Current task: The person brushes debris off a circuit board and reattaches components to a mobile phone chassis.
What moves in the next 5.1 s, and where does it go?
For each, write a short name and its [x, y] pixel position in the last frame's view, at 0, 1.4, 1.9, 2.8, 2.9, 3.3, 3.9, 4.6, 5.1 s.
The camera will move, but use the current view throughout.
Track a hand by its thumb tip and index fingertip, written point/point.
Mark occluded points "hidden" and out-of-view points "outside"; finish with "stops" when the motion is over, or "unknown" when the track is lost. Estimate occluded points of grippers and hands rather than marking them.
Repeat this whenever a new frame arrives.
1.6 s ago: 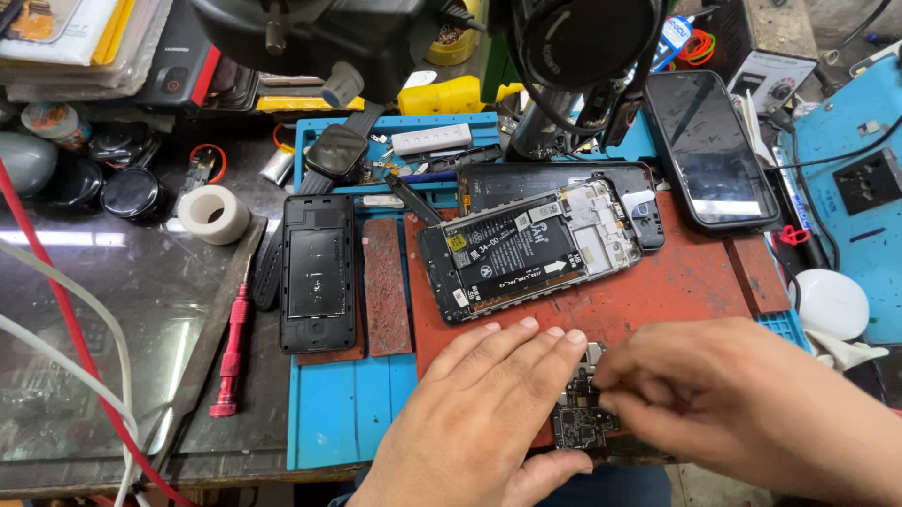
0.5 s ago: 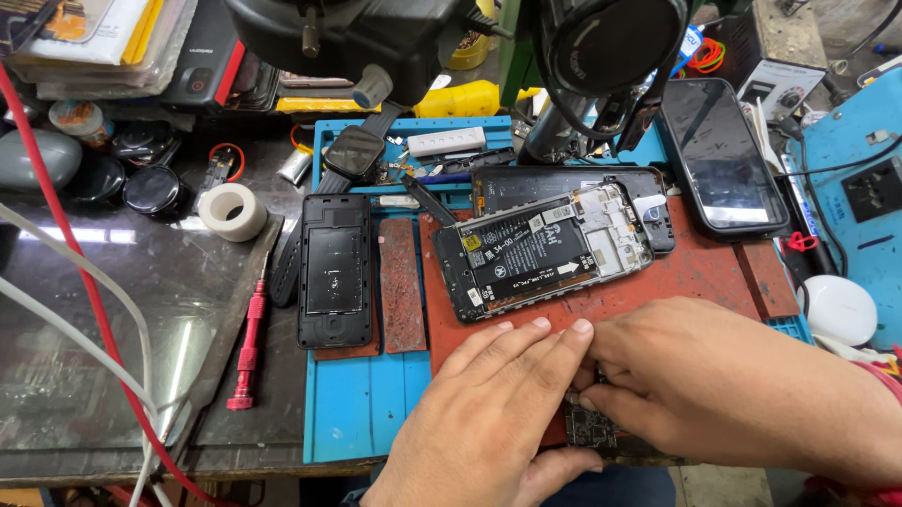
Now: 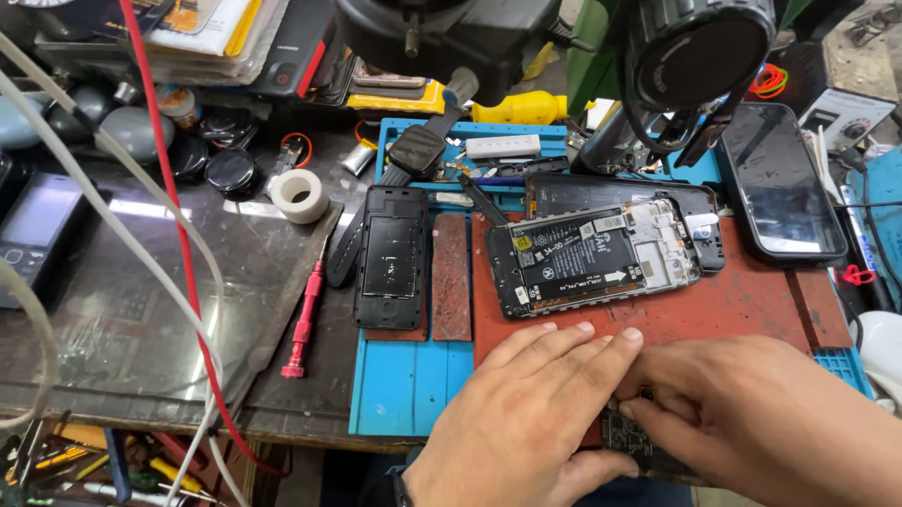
small phone circuit board: [627, 427] [639, 404] [624, 383] [626, 391] [624, 392] [615, 391] [619, 380] stops
left hand: [622, 475]/[631, 329] [646, 477]/[634, 357] [639, 478]/[628, 333] [628, 455]/[624, 333] [629, 455]/[626, 333] [628, 452]/[621, 323] stops
right hand: [644, 426]/[642, 402] [667, 469]/[660, 418] [675, 382]/[658, 366] [652, 418]/[623, 357] [650, 414]/[630, 355] [638, 386]/[628, 353] [656, 453]/[643, 406] [666, 456]/[641, 397] [669, 471]/[641, 412]

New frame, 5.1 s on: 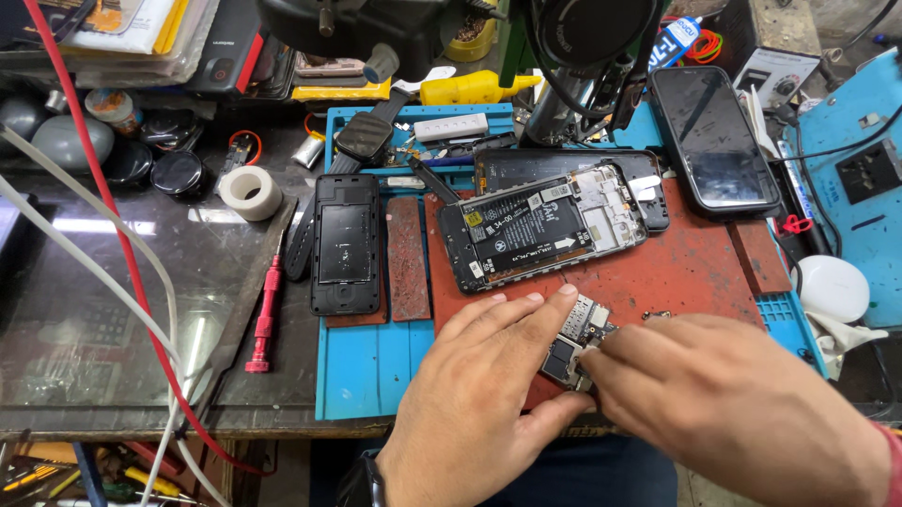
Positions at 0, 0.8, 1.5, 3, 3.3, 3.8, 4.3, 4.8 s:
small phone circuit board: [576, 344] [580, 340] [586, 343] [566, 361] stops
left hand: [585, 413]/[566, 289] [590, 409]/[572, 287] [606, 419]/[574, 289] [576, 402]/[566, 316] [575, 397]/[564, 316] [580, 398]/[567, 316] stops
right hand: [629, 426]/[600, 374] [615, 408]/[588, 345] [676, 315]/[680, 297] [727, 339]/[732, 312] [821, 253]/[814, 238] [770, 198]/[781, 203] [770, 178]/[770, 190] [815, 152]/[810, 152]

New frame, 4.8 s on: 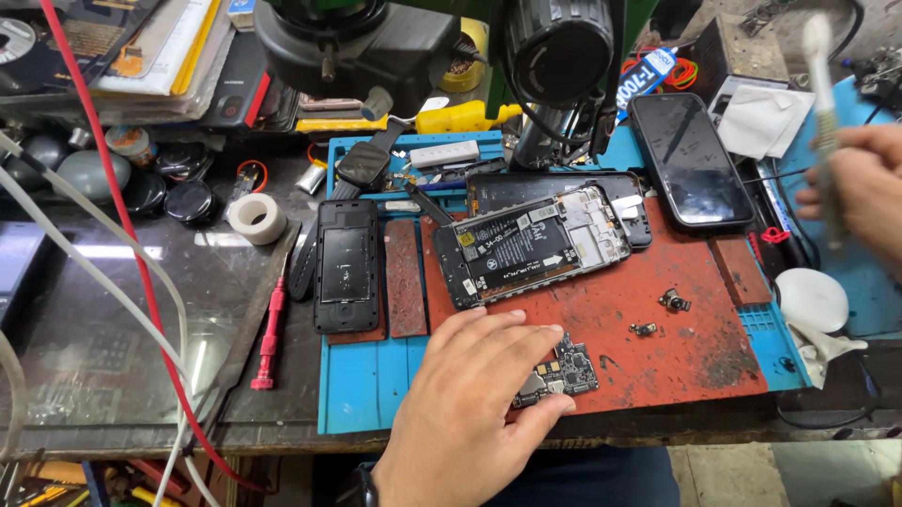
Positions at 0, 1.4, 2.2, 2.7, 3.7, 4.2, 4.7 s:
white and grey toothbrush: [826, 130] [616, 430] [622, 439] [635, 438] [654, 423] [622, 400] [604, 421]
left hand: [567, 410]/[552, 334] [565, 417]/[549, 313] [558, 419]/[531, 283] [557, 415]/[538, 291] [553, 418]/[552, 313] [517, 408]/[554, 318] [508, 413]/[554, 321]
right hand: [789, 170]/[785, 171] [674, 481]/[649, 448] [671, 503]/[646, 450] outside/[648, 441] [732, 472]/[659, 424] [711, 470]/[652, 403] [698, 494]/[626, 427]

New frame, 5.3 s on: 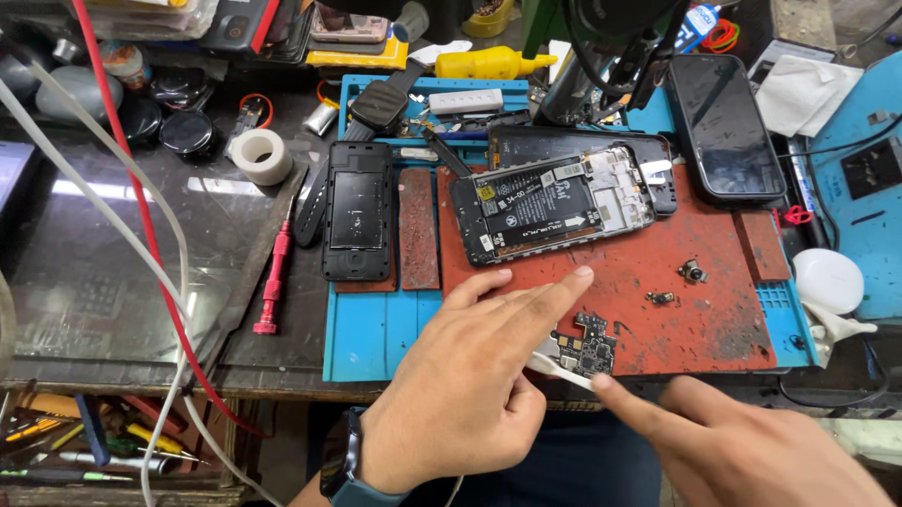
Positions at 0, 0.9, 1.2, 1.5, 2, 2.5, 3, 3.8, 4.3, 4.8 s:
white and grey toothbrush: [603, 390] [613, 377] [607, 363] [622, 373] [634, 387] [650, 408] [652, 406] [623, 381] [653, 409] [628, 397]
left hand: [519, 384]/[581, 264] [540, 368]/[582, 271] [541, 367]/[579, 272] [542, 371]/[580, 271] [537, 368]/[582, 268] [538, 363]/[586, 270] [541, 362]/[592, 271] [540, 362]/[587, 271] [537, 364]/[586, 267] [576, 382]/[579, 253]
right hand: [691, 465]/[627, 394] [664, 463]/[634, 393] [664, 452]/[628, 377] [668, 444]/[639, 377] [689, 465]/[661, 400] [703, 492]/[660, 421] [703, 483]/[657, 410] [693, 478]/[652, 400] [703, 498]/[652, 413] [669, 469]/[639, 400]

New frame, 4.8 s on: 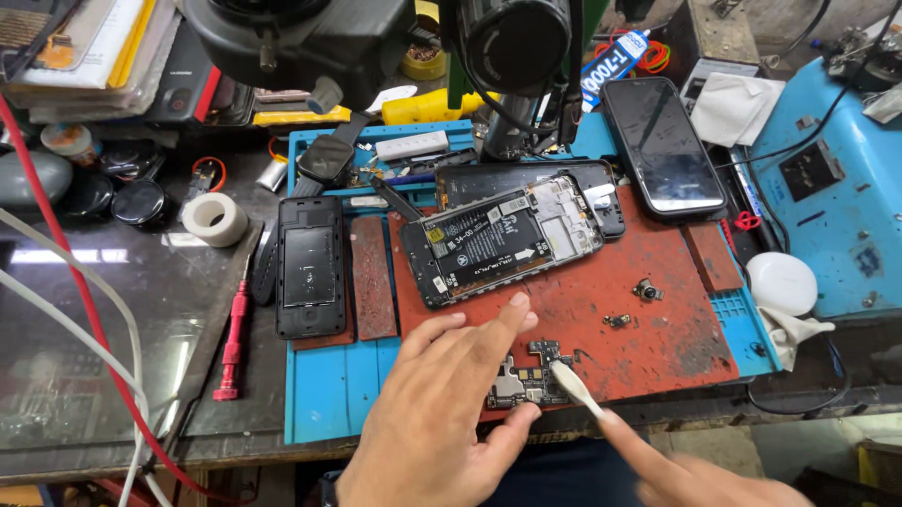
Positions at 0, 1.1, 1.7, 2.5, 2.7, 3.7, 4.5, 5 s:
white and grey toothbrush: [603, 418] [604, 390] [736, 354] [674, 327] stops
larger black camera module with round lens: [647, 292] [647, 292] [647, 292] [647, 292] [647, 292] [647, 292] [656, 298] [667, 307]
left hand: [532, 417]/[517, 291] [531, 417]/[514, 295] [513, 415]/[517, 303] [512, 409]/[528, 320] [520, 417]/[528, 322] [507, 421]/[532, 352] [517, 453]/[542, 355] [515, 434]/[547, 355]
right hand: [656, 487]/[619, 418] [651, 458]/[623, 393] [736, 395]/[753, 334] [701, 373]/[720, 327] [702, 415]/[710, 367] [663, 300]/[678, 269] [658, 309]/[668, 292] [671, 316]/[677, 284]

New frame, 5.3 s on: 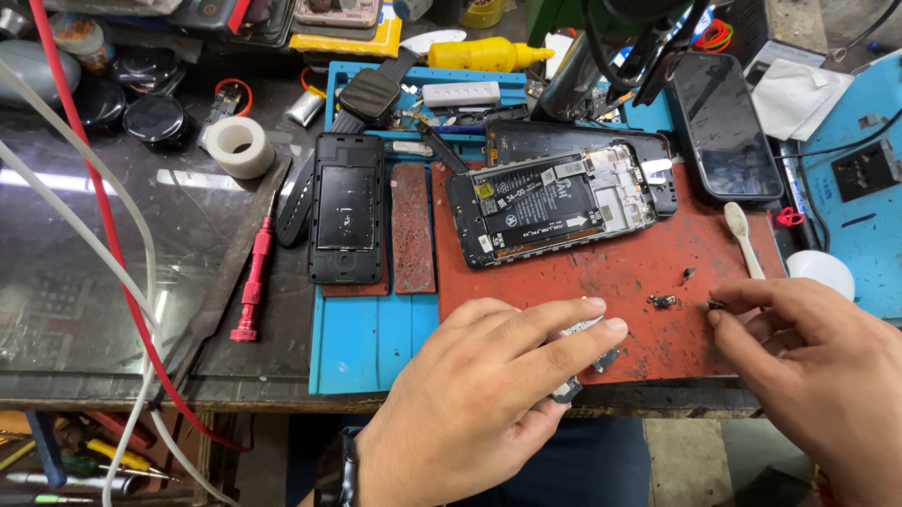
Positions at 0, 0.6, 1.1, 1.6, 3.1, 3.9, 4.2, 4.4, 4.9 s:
small phone circuit board: [584, 359] [574, 343] [573, 342] [571, 355] [560, 342] [562, 353] [559, 342] stops
left hand: [558, 397]/[615, 327] [557, 412]/[610, 322] [554, 404]/[609, 324] [553, 401]/[596, 314] [566, 381]/[541, 261] [561, 379]/[547, 295] [566, 381]/[540, 279] stops
right hand: [719, 315]/[724, 288] [621, 394]/[612, 376] [590, 408]/[589, 372] [580, 390]/[591, 376] [592, 375]/[582, 347] [584, 351]/[581, 330] [585, 354]/[579, 334] stops

